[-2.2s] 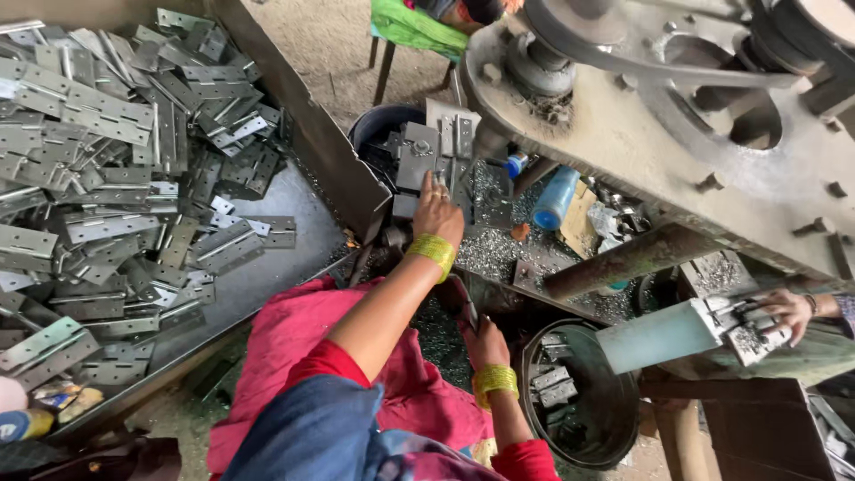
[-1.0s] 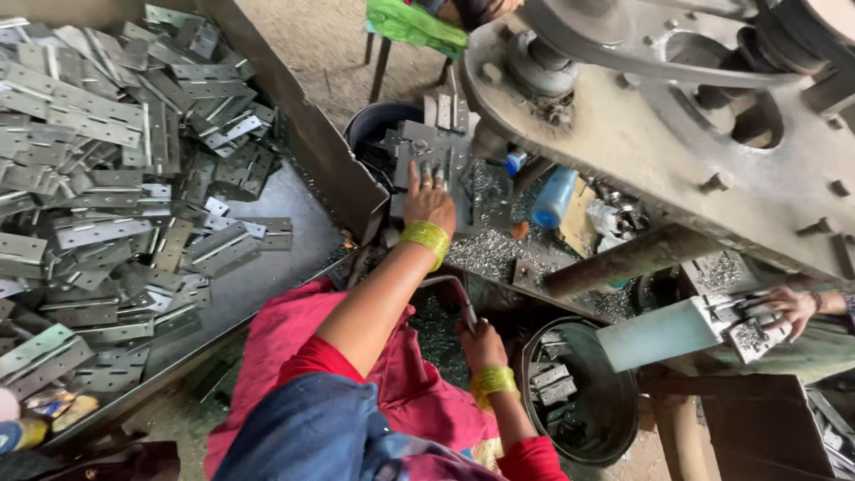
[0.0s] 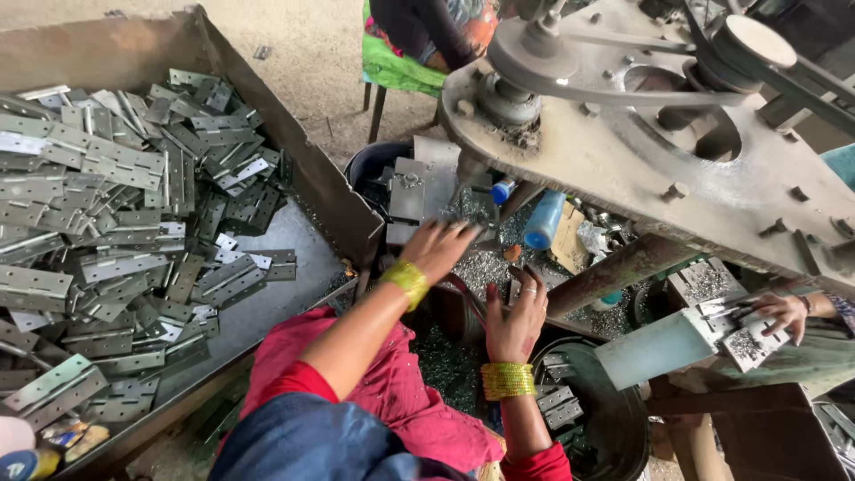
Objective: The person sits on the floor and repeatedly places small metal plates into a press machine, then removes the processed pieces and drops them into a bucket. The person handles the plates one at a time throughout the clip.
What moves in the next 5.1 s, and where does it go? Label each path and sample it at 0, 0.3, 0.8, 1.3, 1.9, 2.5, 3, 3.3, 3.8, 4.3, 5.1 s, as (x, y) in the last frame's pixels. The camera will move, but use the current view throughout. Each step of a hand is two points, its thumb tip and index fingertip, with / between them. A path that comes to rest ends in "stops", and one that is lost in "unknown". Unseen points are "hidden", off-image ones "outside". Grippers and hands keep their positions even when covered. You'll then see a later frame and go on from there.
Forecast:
bent metal lever handle: (468, 294) (476, 304) (470, 298) (474, 311) (463, 325) (464, 325) (473, 289) (470, 284) (455, 274) (472, 289) (463, 322)
steel hinge: (470, 232) (453, 221) (439, 214) (432, 207) (433, 193) (434, 184) (441, 186) (441, 186) (441, 186) (441, 186) (443, 178)
steel hinge: hidden hidden hidden hidden hidden hidden hidden (276, 267) (356, 253) (442, 237) (440, 223)
left hand: (454, 244)/(469, 230) (460, 239)/(457, 236) (453, 241)/(441, 242) (442, 241)/(437, 238) (437, 225)/(437, 215) (448, 210)/(439, 197) (242, 280)/(238, 271) (267, 275)/(264, 264) (256, 299)/(250, 297) (457, 272)/(452, 253) (438, 245)/(430, 237)
right hand: (490, 284)/(519, 268) (490, 293)/(513, 280) (472, 313)/(490, 304) (478, 333)/(490, 327) (468, 341)/(480, 346) (461, 357)/(475, 357) (515, 288)/(522, 285) (493, 273)/(506, 266) (474, 278)/(488, 270) (482, 287)/(491, 279) (460, 342)/(475, 342)

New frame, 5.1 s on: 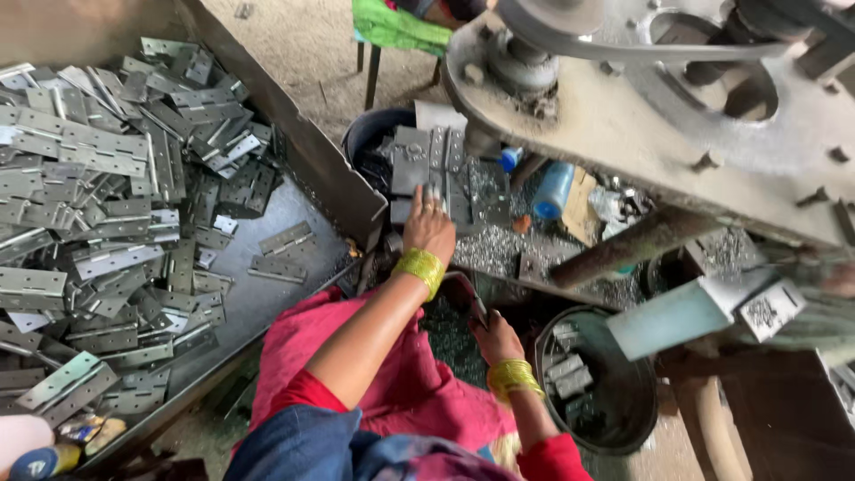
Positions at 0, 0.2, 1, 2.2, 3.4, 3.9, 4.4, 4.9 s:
steel hinge: (448, 150) (447, 151) (446, 147) (447, 149) (446, 130) (447, 117) hidden hidden
steel hinge: (445, 196) (450, 195) (447, 192) (449, 197) (440, 169) (442, 153) hidden hidden
left hand: (444, 221)/(436, 212) (456, 230)/(446, 235) (450, 221)/(441, 205) (444, 236)/(433, 239) (440, 201)/(433, 198) (442, 190)/(437, 171) (443, 237)/(442, 220) (465, 196)/(457, 189)
right hand: (470, 317)/(484, 315) (480, 308)/(496, 308) (471, 318)/(484, 320) (471, 311)/(488, 315) (477, 315)/(488, 313) (472, 319)/(488, 322) (495, 292)/(510, 278) (486, 306)/(505, 289)

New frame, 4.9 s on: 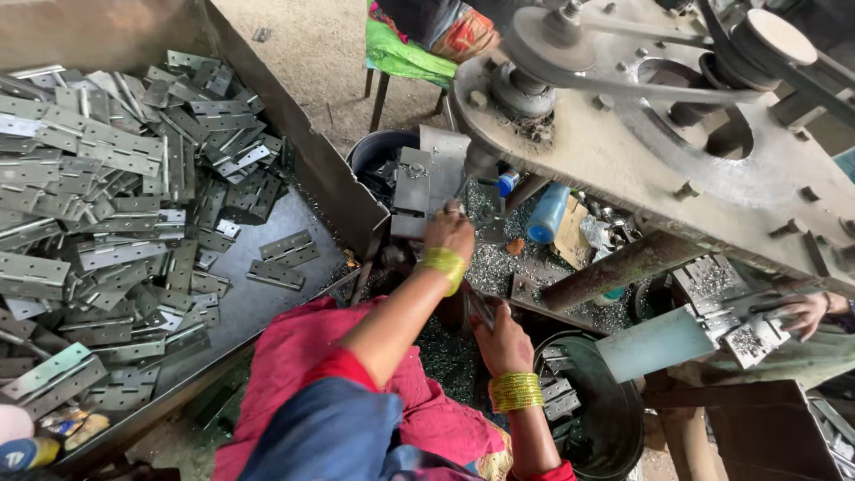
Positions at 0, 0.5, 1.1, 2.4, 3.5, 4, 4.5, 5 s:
bent metal lever handle: (473, 302) (468, 299) (461, 322) (474, 301) (481, 300) (466, 307) (464, 316) (464, 321)
steel hinge: (454, 210) (445, 205) (444, 200) (448, 178) (448, 178) (448, 170) (449, 158) (450, 147)
steel hinge: hidden hidden hidden (348, 257) (451, 228) (446, 212) (447, 199) (444, 185)
left hand: (462, 216)/(455, 209) (445, 229)/(438, 219) (446, 234)/(440, 225) (346, 275)/(350, 266) (467, 258)/(466, 243) (446, 246)/(444, 249) (449, 228)/(443, 237) (444, 216)/(442, 206)
right hand: (478, 324)/(497, 308) (469, 322)/(485, 311) (460, 340)/(474, 340) (512, 311)/(516, 300) (494, 282)/(504, 279) (473, 327)/(489, 322) (466, 335)/(481, 337) (461, 345)/(474, 340)

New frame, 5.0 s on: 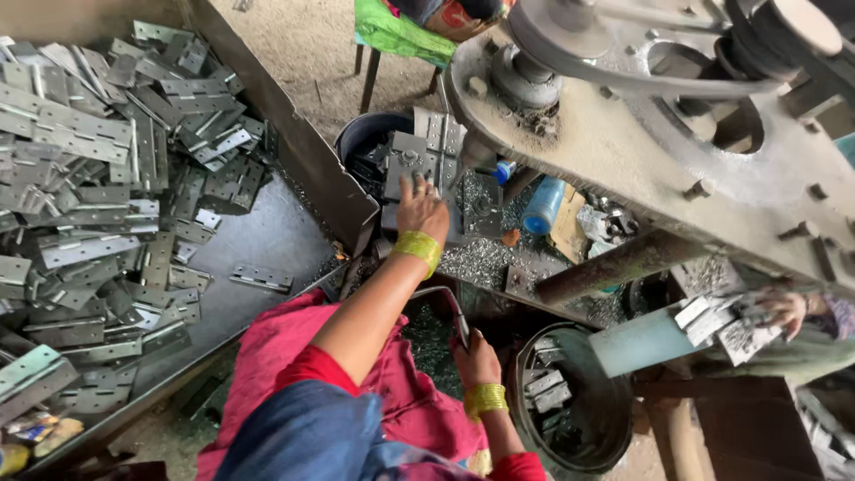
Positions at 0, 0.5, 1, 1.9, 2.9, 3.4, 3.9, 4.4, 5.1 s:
bent metal lever handle: (457, 314) (458, 313) (468, 282) (467, 291) (456, 305) (455, 313) (458, 312) (457, 314) (456, 264)
steel hinge: hidden hidden (446, 231) (441, 199) (441, 203) (437, 188) (431, 177) (438, 163) (440, 169)
left hand: (438, 207)/(435, 196) (442, 194)/(435, 181) (439, 247)/(448, 240) (444, 224)/(432, 223) (442, 244)/(433, 247) (446, 218)/(435, 213) (430, 205)/(434, 186) (439, 210)/(431, 202) (271, 271)/(279, 247)
right hand: (454, 338)/(467, 333) (452, 340)/(463, 337) (488, 270)/(502, 264) (469, 306)/(488, 302) (459, 325)/(468, 330) (459, 337)/(472, 333) (452, 335)/(467, 336) (452, 340)/(466, 341) (479, 286)/(497, 280)

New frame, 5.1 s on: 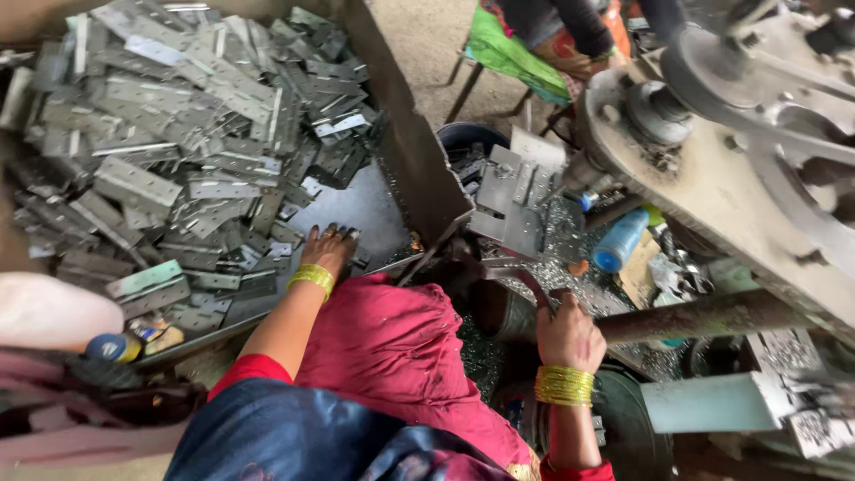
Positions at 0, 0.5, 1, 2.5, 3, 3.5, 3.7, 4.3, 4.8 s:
bent metal lever handle: (525, 279) (544, 287) (544, 287) (544, 287) (526, 285) (512, 297) (513, 298) (509, 311) (511, 309)
steel hinge: (533, 184) (533, 184) (533, 184) (533, 184) (533, 184) (529, 185) (531, 182) (535, 169) (538, 157)
steel hinge: (337, 240) (384, 235) (448, 327) (444, 337) (512, 245) (513, 225) (516, 224) (519, 209) (521, 193)
left hand: (349, 245)/(361, 226) (389, 252)/(380, 234) (446, 321)/(444, 323) (431, 328)/(437, 320) (501, 241)/(496, 224) (504, 251)/(496, 254) (506, 249)/(496, 250) (507, 245)/(501, 240) (512, 226)/(509, 215)
right hand: (544, 306)/(563, 304) (460, 308)/(474, 280) (442, 345)/(454, 313) (456, 346)/(446, 339) (550, 293)/(565, 273) (531, 321)/(531, 326) (527, 323)/(534, 320) (515, 333)/(527, 339) (517, 339)/(529, 342)

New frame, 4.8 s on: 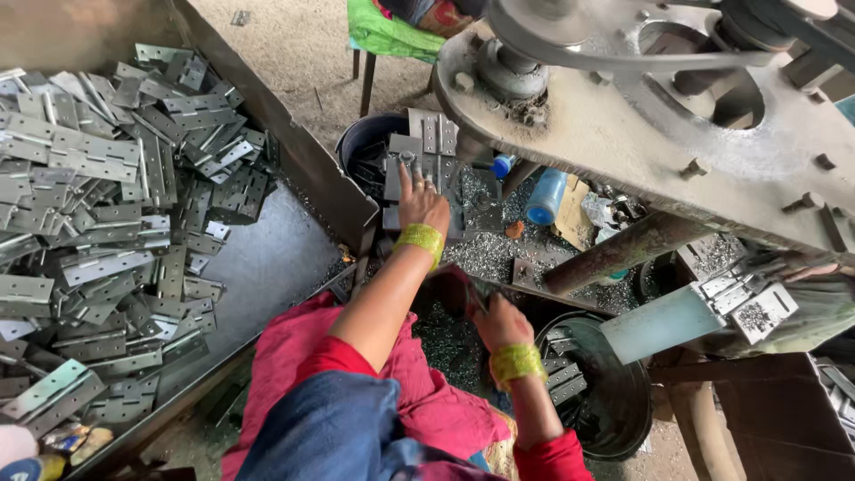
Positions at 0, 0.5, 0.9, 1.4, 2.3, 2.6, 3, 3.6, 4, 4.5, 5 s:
bent metal lever handle: (468, 286) (465, 302) (464, 297) (462, 300) (462, 304) (462, 269) (461, 271) (463, 276) (460, 273) (458, 311) (460, 305)
steel hinge: (438, 135) (438, 129) (437, 130) (436, 124) (435, 115) hidden hidden hidden hidden hidden hidden
steel hinge: hidden hidden hidden hidden hidden hidden (450, 249) (444, 224) (435, 210) (431, 202) (430, 190)
left hand: (436, 209)/(431, 198) (438, 206)/(431, 189) (437, 209)/(431, 197) (442, 201)/(435, 184) (435, 192)/(430, 179) (433, 235)/(433, 222) (451, 260)/(449, 247) (444, 242)/(446, 234) (441, 242)/(430, 231) (433, 228)/(427, 217) (434, 212)/(428, 199)
right hand: (477, 315)/(489, 313) (467, 326)/(480, 326) (469, 320)/(481, 317) (467, 323)/(481, 321) (461, 327)/(477, 324) (475, 281)/(495, 256) (475, 280)/(485, 244) (494, 269)/(501, 251) (477, 279)/(482, 263) (457, 338)/(472, 332) (459, 333)/(473, 330)

